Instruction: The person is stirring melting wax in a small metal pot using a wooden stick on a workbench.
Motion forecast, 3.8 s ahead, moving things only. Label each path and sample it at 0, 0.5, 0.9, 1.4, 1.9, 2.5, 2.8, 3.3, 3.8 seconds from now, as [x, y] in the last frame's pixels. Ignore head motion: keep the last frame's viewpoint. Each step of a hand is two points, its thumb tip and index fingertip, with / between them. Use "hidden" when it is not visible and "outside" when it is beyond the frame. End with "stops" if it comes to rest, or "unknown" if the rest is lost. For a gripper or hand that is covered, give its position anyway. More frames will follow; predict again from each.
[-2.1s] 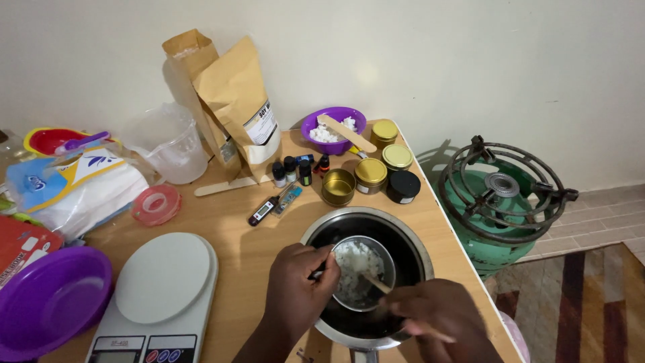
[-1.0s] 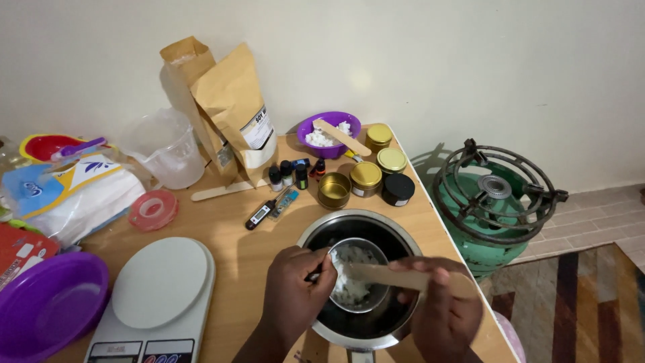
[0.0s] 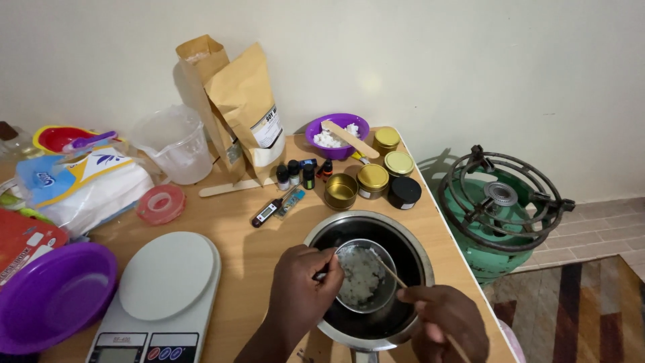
wooden stirring stick: [418, 302] [400, 280] [410, 283] [394, 298] [445, 297] [415, 276] [409, 272] [434, 297] [411, 295]
left hand: [334, 257]/[318, 281] [334, 258]/[322, 280] [335, 257]/[317, 282] [334, 257]/[322, 281] [333, 257]/[329, 275] [335, 256]/[329, 278] [337, 256]/[324, 281] [336, 256]/[330, 277] [336, 257]/[329, 278]
right hand: [430, 321]/[416, 307] [415, 286]/[394, 273] [435, 274]/[411, 278] [412, 295]/[391, 291] [460, 306]/[428, 289] [422, 276]/[394, 269] [421, 273]/[387, 271] [456, 301]/[415, 296] [421, 317]/[393, 300]

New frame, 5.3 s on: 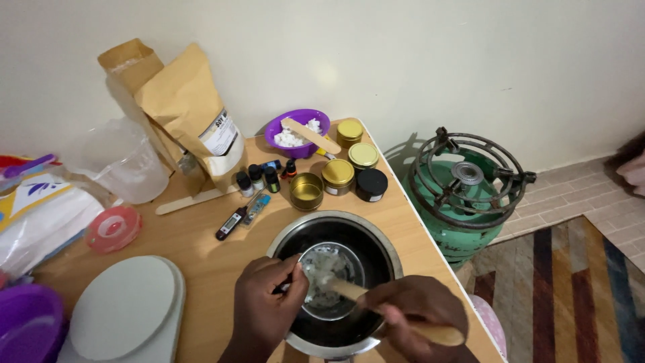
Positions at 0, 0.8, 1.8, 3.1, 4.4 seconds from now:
wooden stirring stick: [395, 313] [376, 283] [370, 285] [374, 291] [366, 291]
right hand: [381, 310]/[372, 312] [372, 271]/[365, 280] [362, 288]/[364, 283] [362, 293]/[363, 290] [360, 291]/[357, 291]

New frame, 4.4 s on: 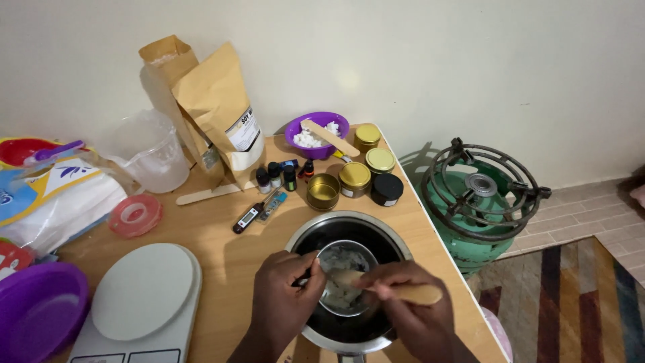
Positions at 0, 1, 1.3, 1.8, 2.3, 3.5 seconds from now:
wooden stirring stick: [386, 286] [394, 276] [390, 284] [391, 291] [384, 289] [379, 293]
left hand: [315, 261]/[316, 277] [320, 264]/[302, 288] [322, 264]/[305, 289] [320, 265]/[310, 288] [322, 264]/[314, 284] [321, 264]/[306, 288]
right hand: [380, 286]/[377, 286] [388, 274]/[387, 275] [385, 279]/[381, 281] [381, 276]/[373, 291] [372, 289]/[373, 286] [360, 298]/[361, 293]

